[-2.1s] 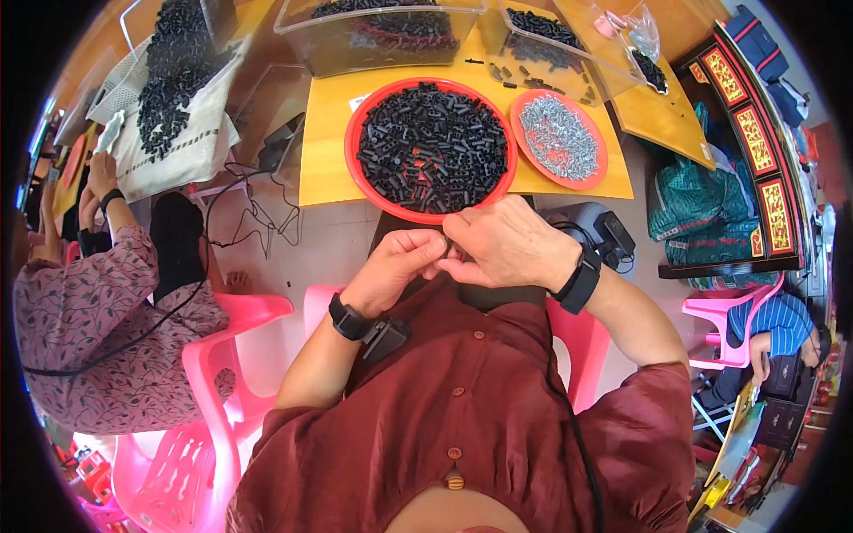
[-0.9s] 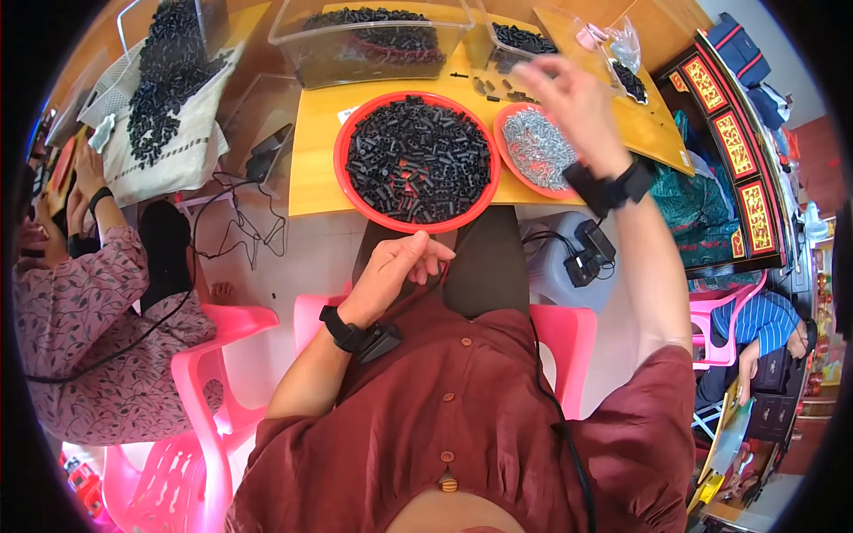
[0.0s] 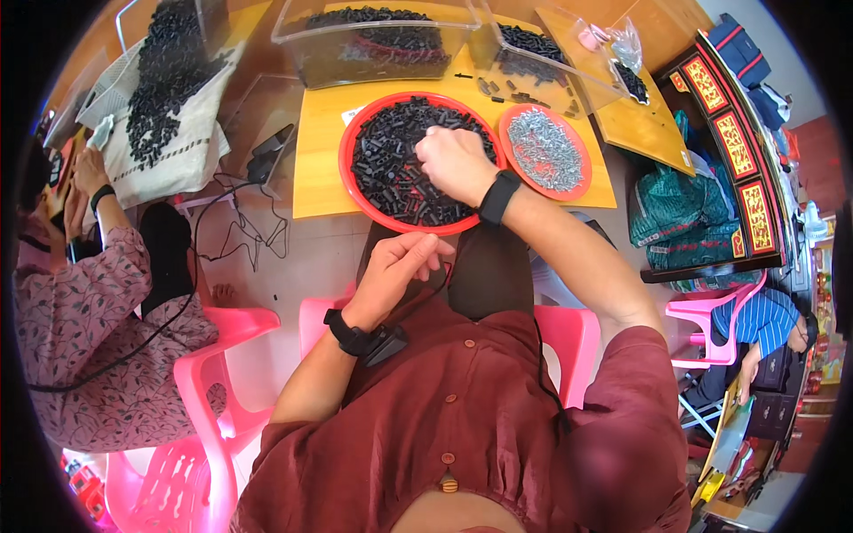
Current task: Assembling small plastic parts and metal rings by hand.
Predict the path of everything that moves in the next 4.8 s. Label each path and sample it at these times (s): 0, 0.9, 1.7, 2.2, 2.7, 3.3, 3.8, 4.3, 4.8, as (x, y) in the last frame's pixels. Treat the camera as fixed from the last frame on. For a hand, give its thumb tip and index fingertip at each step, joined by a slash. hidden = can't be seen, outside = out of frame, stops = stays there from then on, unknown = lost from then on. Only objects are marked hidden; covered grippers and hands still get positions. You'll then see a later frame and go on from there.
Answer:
small black plastic part: hidden hidden (403, 229) hidden hidden (424, 230) (436, 239) (436, 237) (411, 221)
small silver metal piece: hidden hidden hidden hidden hidden (485, 187) (443, 233) hidden hidden
left hand: (430, 239)/(449, 254) (391, 219)/(405, 204) (390, 218)/(404, 215) unknown
right hand: (424, 164)/(430, 161) (413, 225)/(410, 217) (542, 163)/(540, 155) (544, 160)/(541, 157) (543, 158)/(546, 160) (492, 191)/(492, 188) (453, 234)/(448, 216) (448, 240)/(450, 225) (420, 228)/(430, 223)

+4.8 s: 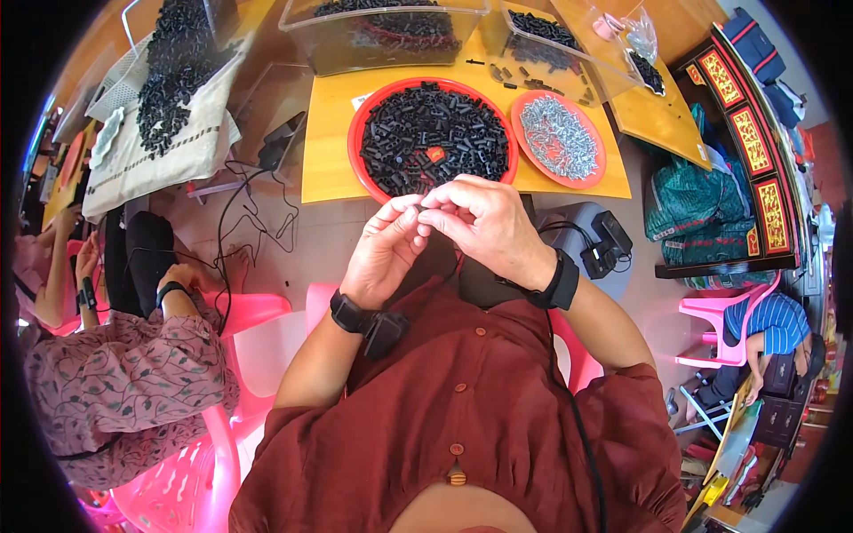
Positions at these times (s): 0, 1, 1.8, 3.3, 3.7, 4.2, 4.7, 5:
left hand: (407, 213)/(417, 199) (397, 199)/(409, 188) (395, 217)/(408, 204) (391, 199)/(404, 189) stops
right hand: (429, 217)/(439, 212) (420, 141)/(421, 140) (423, 167)/(425, 166) (422, 138)/(415, 139) (424, 139)/(413, 133) (464, 144)/(462, 146) (407, 172)/(398, 153) (458, 138)/(453, 129)

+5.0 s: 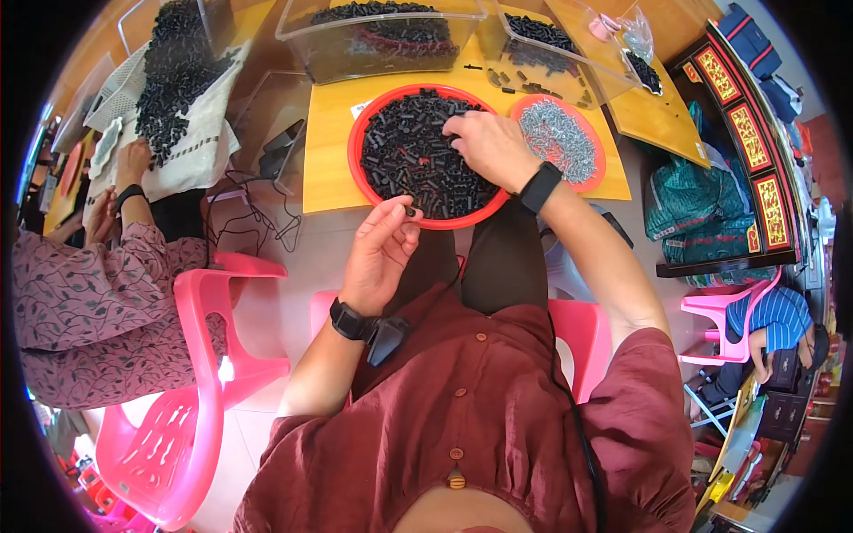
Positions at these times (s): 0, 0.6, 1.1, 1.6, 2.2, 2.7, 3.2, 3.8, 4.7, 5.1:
small black plastic part: (411, 212) (412, 214) (411, 213) (411, 213) (414, 216) (420, 218) (425, 222) (430, 230) (431, 238) (438, 237)
left hand: (393, 210)/(406, 199) (393, 212)/(407, 201) (395, 210)/(406, 201) (394, 210)/(405, 201) (400, 215)/(413, 200) (406, 218)/(417, 202) (412, 221)/(422, 206) (418, 229)/(427, 215) (422, 233)/(430, 202) (424, 235)/(443, 232)
right hand: (458, 144)/(453, 135) (483, 158)/(483, 150) (434, 157)/(436, 148) (432, 150)/(439, 146) (440, 230)/(434, 217) (437, 235)/(438, 209) (439, 235)/(441, 209) (443, 238)/(446, 217) (430, 255)/(436, 218) (437, 256)/(441, 220)

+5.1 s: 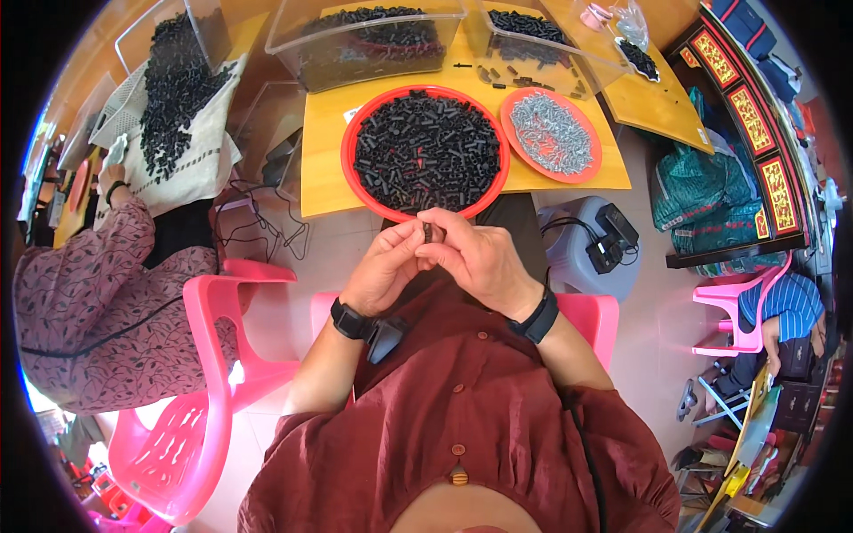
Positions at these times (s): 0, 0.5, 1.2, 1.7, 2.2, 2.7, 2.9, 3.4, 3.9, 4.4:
small black plastic part: (428, 233) (442, 239) (442, 240) (445, 245) hidden hidden hidden hidden hidden hidden
left hand: (414, 232)/(434, 229) (431, 233)/(450, 230) (428, 230)/(448, 236) (415, 222)/(445, 242) (430, 225)/(448, 245) (428, 226)/(443, 243) (429, 225)/(444, 242) (426, 227)/(439, 244) (426, 236)/(432, 250) (410, 205)/(410, 201)
right hand: (426, 251)/(428, 216) (436, 255)/(454, 223) (440, 258)/(461, 232) (444, 256)/(456, 240) (514, 85)/(535, 95) (438, 140)/(431, 126) (424, 156)/(414, 151) (489, 187)/(489, 182) (470, 217)/(477, 219) (478, 230)/(490, 230)

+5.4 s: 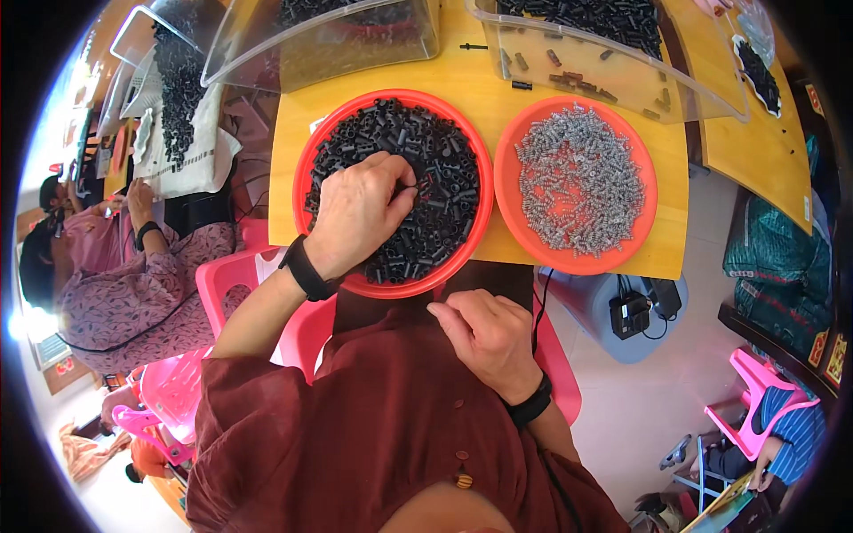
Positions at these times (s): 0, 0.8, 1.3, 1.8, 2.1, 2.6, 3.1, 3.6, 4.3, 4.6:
small black plastic part: hidden hidden hidden hidden hidden (381, 214) (391, 246) (399, 247) (440, 257) (460, 262)
left hand: (407, 192)/(404, 182) (418, 308)/(426, 270) (424, 311)/(432, 271) (394, 193)/(394, 176) (392, 195)/(385, 179) (377, 220)/(375, 206) (380, 245)/(385, 229) (388, 241)/(400, 231) (451, 273)/(459, 257) (437, 270)/(439, 259)
right hand: (438, 311)/(455, 313) (420, 326)/(430, 300) (431, 321)/(436, 307) (449, 318)/(443, 310) (448, 313)/(435, 311) (582, 233)/(589, 238) (575, 192)/(580, 193) (577, 195)/(584, 197) (475, 269)/(479, 265) (473, 268)/(476, 267)

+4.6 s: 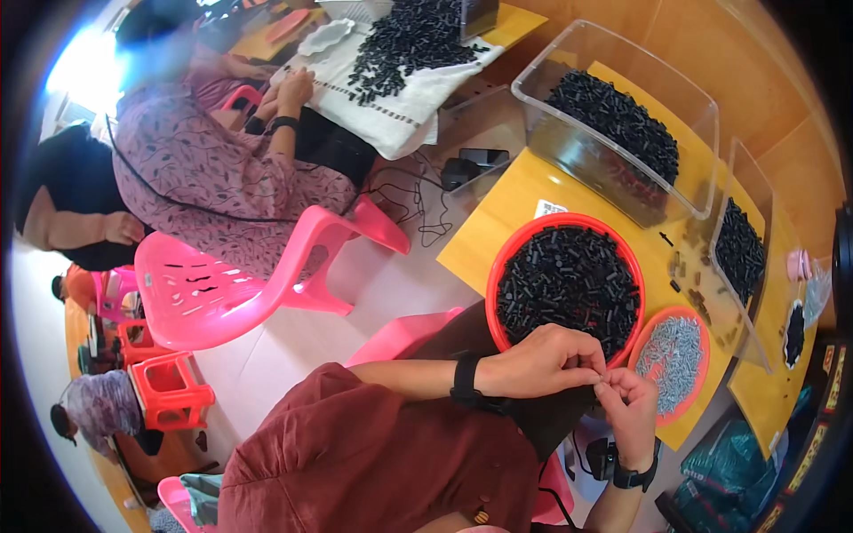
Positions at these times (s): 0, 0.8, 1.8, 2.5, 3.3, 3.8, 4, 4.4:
small black plastic part: (600, 380) (578, 370) (518, 390) (523, 380) (525, 385) (521, 387) stops
small silver metal piece: hidden (581, 371) (521, 391) (526, 381) (527, 386) (524, 389) (524, 390) (531, 393)
left hand: (593, 379)/(595, 372) (570, 368)/(578, 363) (513, 388)/(518, 385) (517, 376)/(523, 373) (515, 378)/(518, 376) (518, 382)/(521, 384) (515, 386)/(519, 385) (516, 394)/(524, 386)
right hand: (597, 386)/(597, 386) (580, 379)/(584, 374) (522, 407)/(527, 397) (526, 396)/(534, 394) (527, 402)/(532, 400) (520, 400)/(530, 399) (522, 399)/(528, 398) (535, 403)/(527, 395)

